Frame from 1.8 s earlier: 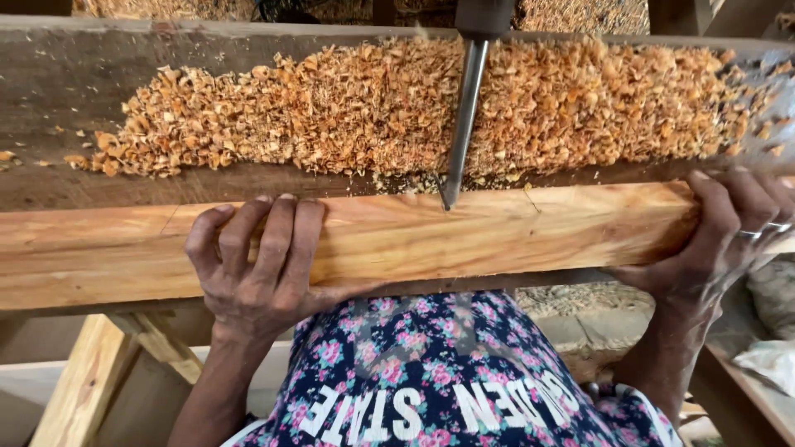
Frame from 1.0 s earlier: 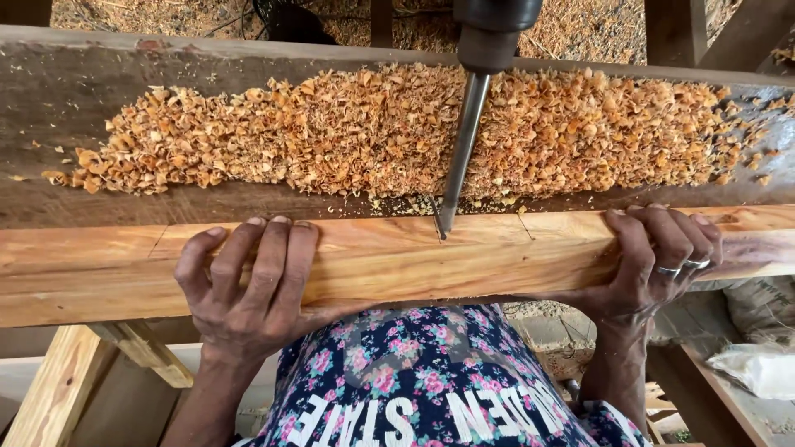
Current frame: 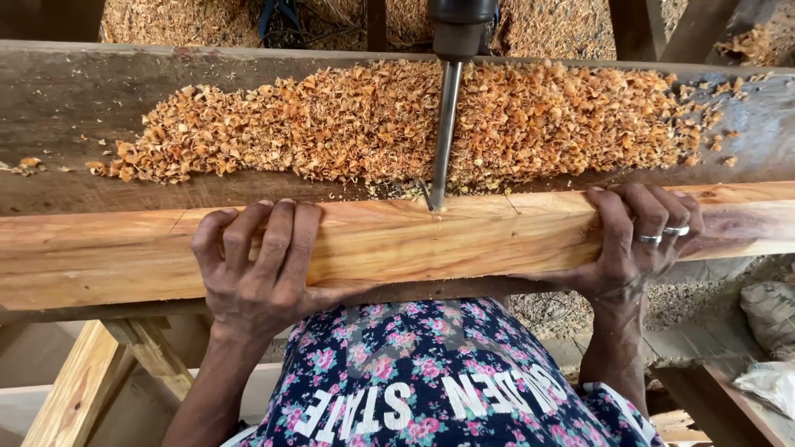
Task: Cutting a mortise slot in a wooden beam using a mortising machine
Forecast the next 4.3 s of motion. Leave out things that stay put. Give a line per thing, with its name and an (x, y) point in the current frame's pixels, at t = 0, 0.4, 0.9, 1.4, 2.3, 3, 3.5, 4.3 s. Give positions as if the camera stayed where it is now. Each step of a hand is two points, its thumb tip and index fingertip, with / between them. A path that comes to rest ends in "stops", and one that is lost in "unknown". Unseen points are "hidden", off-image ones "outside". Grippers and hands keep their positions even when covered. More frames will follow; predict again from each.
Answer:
long wooden beam: (407, 242) (411, 243) (410, 237) (412, 232) (416, 231) (420, 276) (424, 280) (398, 286)
left hand: (377, 284)/(308, 209) (375, 284)/(307, 206) (376, 280)/(307, 201) (377, 276)/(307, 196) (381, 281)/(303, 189) (405, 239)/(367, 218) (297, 172)/(285, 167) (339, 249)/(366, 246)
right hand: (547, 259)/(597, 191) (548, 261)/(600, 189) (543, 261)/(604, 181) (566, 243)/(604, 175) (537, 237)/(611, 180) (494, 304)/(569, 268) (494, 307)/(569, 269) (497, 324)/(563, 252)

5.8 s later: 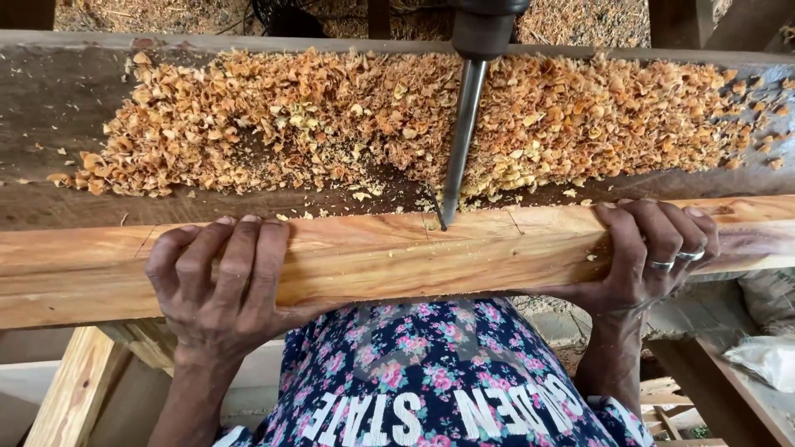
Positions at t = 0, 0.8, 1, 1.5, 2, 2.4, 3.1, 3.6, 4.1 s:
long wooden beam: (401, 257) (400, 251) (401, 250) (403, 247) (404, 242) (404, 235) (408, 257) (397, 267) (395, 258)
left hand: (348, 298)/(278, 224) (345, 295)/(275, 217) (352, 297)/(278, 215) (353, 298)/(275, 209) (350, 293)/(273, 201) (349, 285)/(269, 195) (358, 306)/(276, 223) (339, 313)/(269, 231) (338, 304)/(266, 222)
right hand: (541, 275)/(603, 208) (547, 262)/(608, 201) (543, 264)/(608, 200) (536, 279)/(614, 195) (558, 269)/(620, 188) (581, 245)/(625, 179) (533, 280)/(617, 206) (521, 299)/(591, 223) (543, 275)/(595, 213)

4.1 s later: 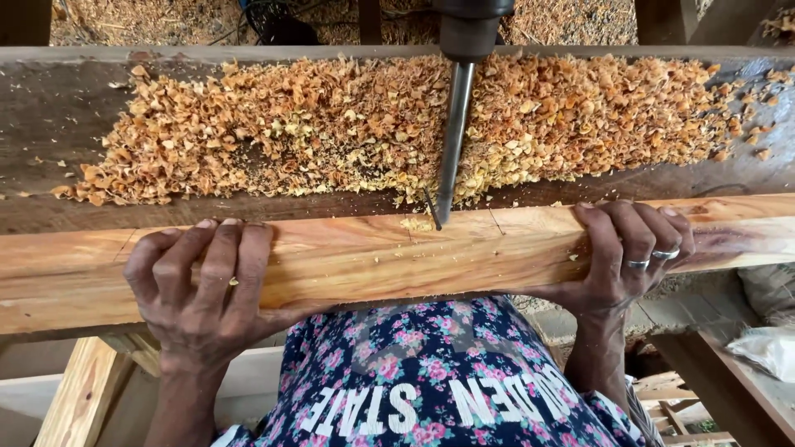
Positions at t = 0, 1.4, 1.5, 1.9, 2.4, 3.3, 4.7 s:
long wooden beam: (388, 257) (389, 250) (389, 247) (389, 243) (389, 236) (384, 268) (382, 253)
left hand: (332, 304)/(259, 226) (335, 299)/(255, 218) (336, 298)/(255, 217) (328, 295)/(247, 206) (325, 286)/(246, 199) (330, 316)/(257, 241) (321, 302)/(246, 224)
right hand: (534, 269)/(583, 206) (511, 280)/(587, 199) (514, 277)/(588, 199) (546, 256)/(592, 186) (574, 241)/(598, 173) (509, 294)/(575, 217) (525, 274)/(574, 204)

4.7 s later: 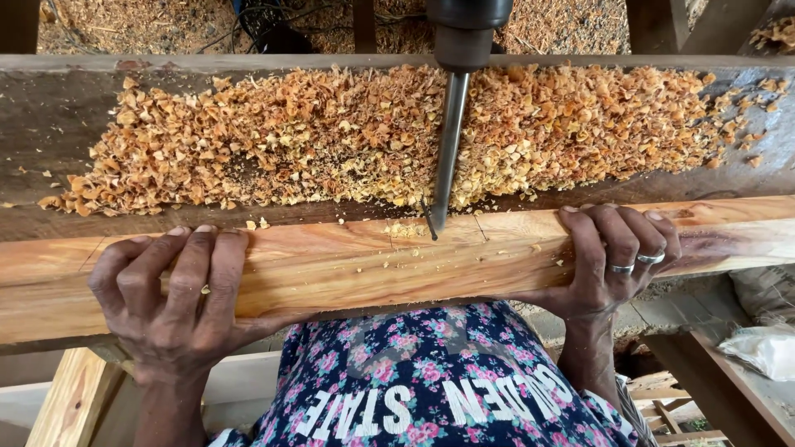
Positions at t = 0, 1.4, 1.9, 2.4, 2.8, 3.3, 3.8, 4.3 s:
long wooden beam: (375, 263) (375, 252) (375, 254) (393, 290) (383, 306) (376, 306) (382, 305) (372, 271)
left hand: (314, 313)/(238, 235) (306, 304)/(228, 219) (301, 300)/(222, 211) (332, 332)/(237, 261) (387, 258)/(359, 221) (271, 228)/(268, 224) (331, 341)/(243, 277) (312, 326)/(231, 246)
right hand: (519, 283)/(566, 212) (531, 270)/(574, 197) (559, 256)/(579, 190) (485, 304)/(568, 234) (470, 341)/(547, 272) (464, 331)/(545, 280) (482, 335)/(553, 255) (515, 290)/(565, 213)

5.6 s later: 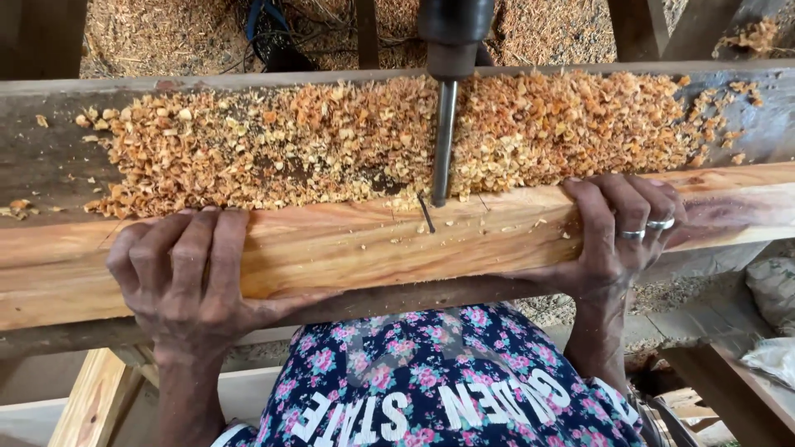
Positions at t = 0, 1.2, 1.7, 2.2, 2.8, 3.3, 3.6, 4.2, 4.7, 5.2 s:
long wooden beam: (380, 246) (383, 262) (385, 258) (384, 253) (384, 242) (385, 240) (387, 242) (383, 268) (381, 256) (383, 244)
left hand: (323, 294)/(236, 211) (325, 315)/(257, 238) (328, 310)/(254, 235) (324, 299)/(247, 223) (319, 286)/(243, 209) (321, 288)/(243, 209) (320, 285)/(243, 206) (326, 318)/(252, 243) (330, 307)/(250, 232) (333, 296)/(242, 216)
right hand: (531, 263)/(572, 182) (510, 283)/(565, 209) (518, 276)/(566, 206) (507, 276)/(568, 202) (505, 273)/(570, 194) (530, 255)/(572, 188) (503, 279)/(573, 189) (508, 291)/(561, 216) (503, 284)/(568, 200) (530, 256)/(572, 185)

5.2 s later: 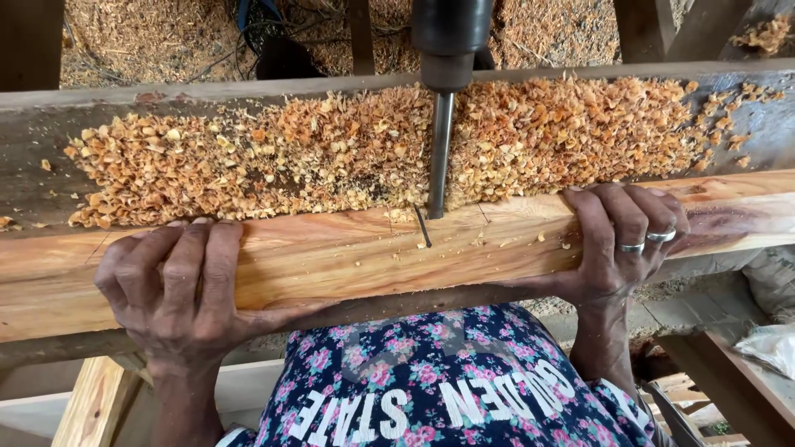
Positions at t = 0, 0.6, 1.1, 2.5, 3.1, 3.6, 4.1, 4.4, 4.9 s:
long wooden beam: (376, 253) (382, 271) (388, 274) (386, 261) (385, 249) (392, 263) (396, 275) (396, 272) (393, 266)
left hand: (326, 306)/(231, 226) (328, 325)/(245, 253) (335, 323)/(257, 256) (333, 313)/(253, 239) (321, 297)/(243, 222) (335, 317)/(248, 235) (341, 324)/(268, 257) (339, 319)/(264, 250) (337, 315)/(261, 244)
right hand: (528, 266)/(572, 191) (496, 299)/(567, 214) (510, 299)/(570, 222) (538, 276)/(576, 202) (546, 252)/(579, 191) (520, 291)/(582, 204) (523, 296)/(573, 229) (511, 297)/(577, 225) (519, 290)/(579, 214)

